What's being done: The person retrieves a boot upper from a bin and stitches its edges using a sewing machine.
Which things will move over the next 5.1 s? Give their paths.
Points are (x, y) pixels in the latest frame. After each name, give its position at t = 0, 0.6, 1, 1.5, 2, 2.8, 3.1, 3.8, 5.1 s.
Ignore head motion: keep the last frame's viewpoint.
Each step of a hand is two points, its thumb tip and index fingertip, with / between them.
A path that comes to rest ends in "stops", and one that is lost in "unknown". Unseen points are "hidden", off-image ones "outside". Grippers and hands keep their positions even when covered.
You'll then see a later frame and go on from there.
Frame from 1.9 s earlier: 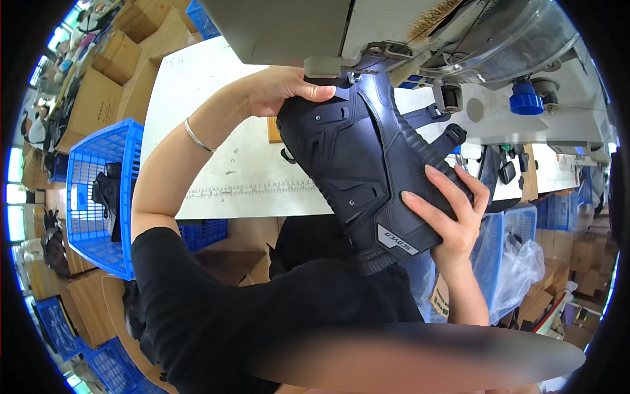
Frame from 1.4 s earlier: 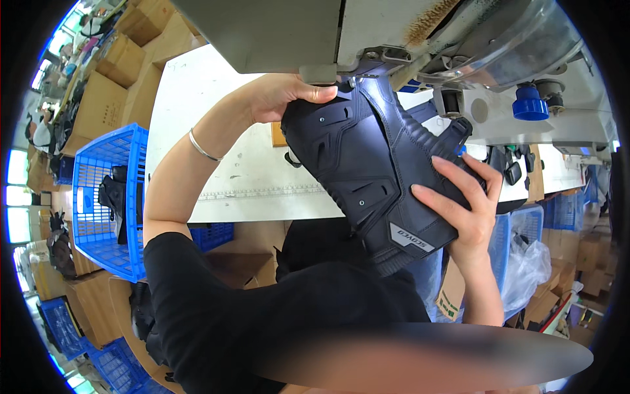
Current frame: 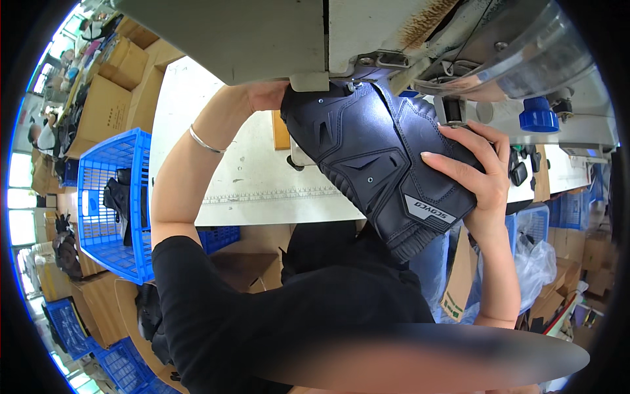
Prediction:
black boot upper: (382, 156) (385, 149) (391, 143) (398, 135) (388, 121) (384, 118) (384, 116) (382, 115) (389, 116)
right hand: (445, 182)/(432, 155) (454, 165)/(437, 137) (465, 147)/(447, 123) (404, 209)/(411, 185) (453, 157)/(454, 131) (462, 137)/(457, 109) (463, 126)/(464, 100) (467, 109)/(464, 87) (605, 153)/(603, 143)

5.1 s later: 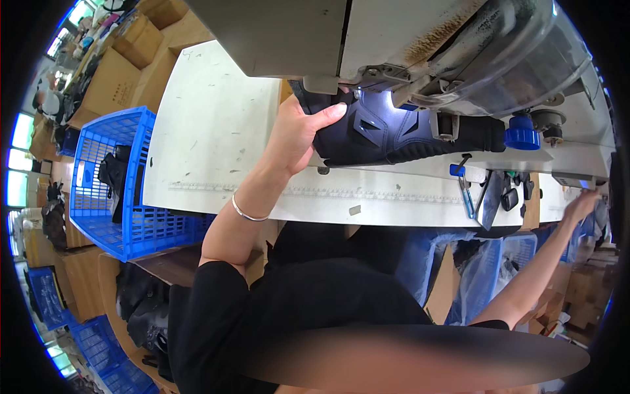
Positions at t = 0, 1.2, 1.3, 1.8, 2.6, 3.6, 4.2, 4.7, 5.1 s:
black boot upper: (389, 126) (397, 129) (389, 129) (361, 111) (344, 124) (326, 129) (325, 128) (331, 121) (343, 122)
left hand: (343, 109)/(344, 94) (293, 76)/(293, 79) (285, 64)/(284, 65) (311, 101)/(306, 85) (267, 116)/(323, 96) (291, 145)/(323, 121) (292, 135)/(320, 115) (287, 118)/(318, 105) (275, 92)/(313, 91)
right hand: (599, 188)/(598, 178) (474, 187)/(484, 167) (407, 142)/(411, 120) (416, 64)/(423, 50) (376, 155)/(363, 152) (411, 136)/(402, 144) (406, 144)/(395, 149) (396, 151)/(384, 154) (378, 159)/(369, 163)

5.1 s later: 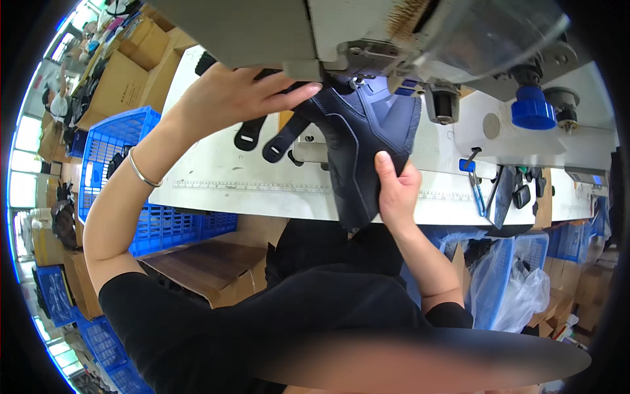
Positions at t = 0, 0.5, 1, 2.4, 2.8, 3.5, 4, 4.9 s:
black boot upper: (340, 113) (347, 114) (343, 115) (338, 111) (339, 108) (345, 105) (350, 102) (349, 101)
left hand: (270, 86)/(308, 83) (284, 119)/(314, 90) (327, 193)/(341, 163) (320, 182)/(337, 166) (311, 180)/(334, 161) (312, 163)/(334, 144) (318, 159)/(342, 133) (319, 134)/(344, 116)
right hand: (380, 152)/(371, 157) (357, 160)/(354, 174) (406, 124)/(395, 105) (408, 117)/(386, 92) (403, 112)/(384, 91) (396, 101)/(407, 94) (406, 102)/(410, 101) (410, 104)/(407, 93)

